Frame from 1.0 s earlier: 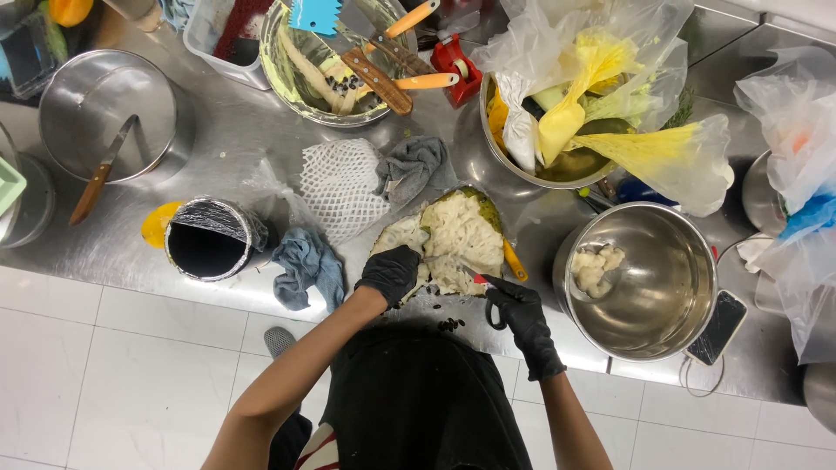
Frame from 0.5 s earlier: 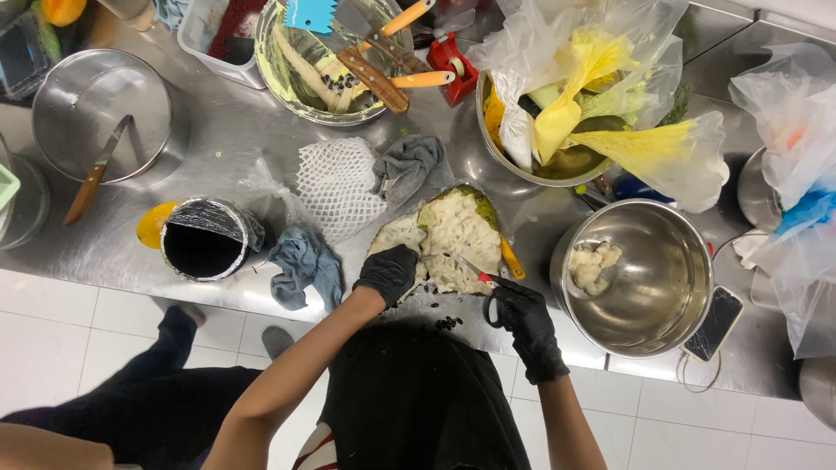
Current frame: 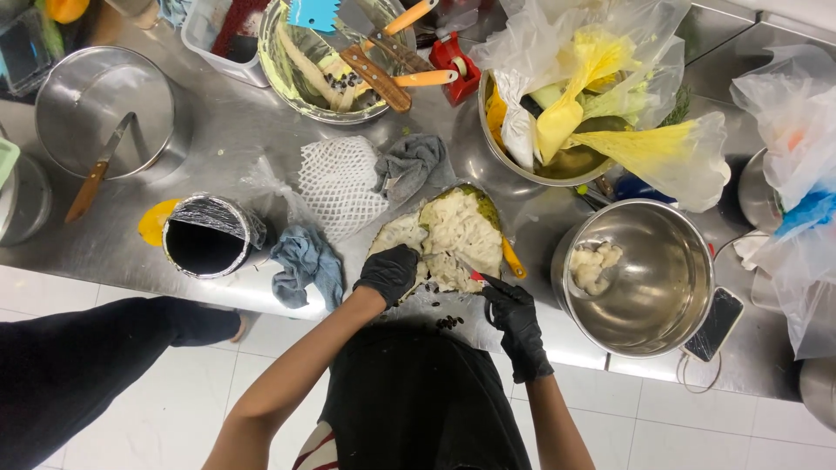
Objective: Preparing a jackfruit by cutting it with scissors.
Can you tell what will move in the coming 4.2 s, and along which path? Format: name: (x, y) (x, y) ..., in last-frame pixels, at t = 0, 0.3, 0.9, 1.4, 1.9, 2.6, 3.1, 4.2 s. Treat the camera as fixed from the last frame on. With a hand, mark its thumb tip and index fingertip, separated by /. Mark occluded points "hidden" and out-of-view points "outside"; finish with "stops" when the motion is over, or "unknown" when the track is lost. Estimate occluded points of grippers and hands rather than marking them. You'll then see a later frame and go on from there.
small red-handled knife: (473, 274) (461, 278) (464, 279) (450, 289) (462, 283) (454, 279) (466, 280) (458, 290)
left hand: (412, 263)/(414, 264) (411, 266)/(409, 264) (411, 270)/(412, 268) (407, 273)/(410, 270) (408, 270)/(410, 271) (404, 273)/(404, 270) (402, 270)/(405, 267) (405, 279)/(405, 278)
right hand: (488, 291)/(482, 279) (473, 296)/(470, 284) (471, 294)/(468, 285) (461, 313)/(462, 298) (468, 304)/(470, 288) (457, 298)/(457, 281) (470, 299)/(472, 282) (461, 312)/(467, 291)

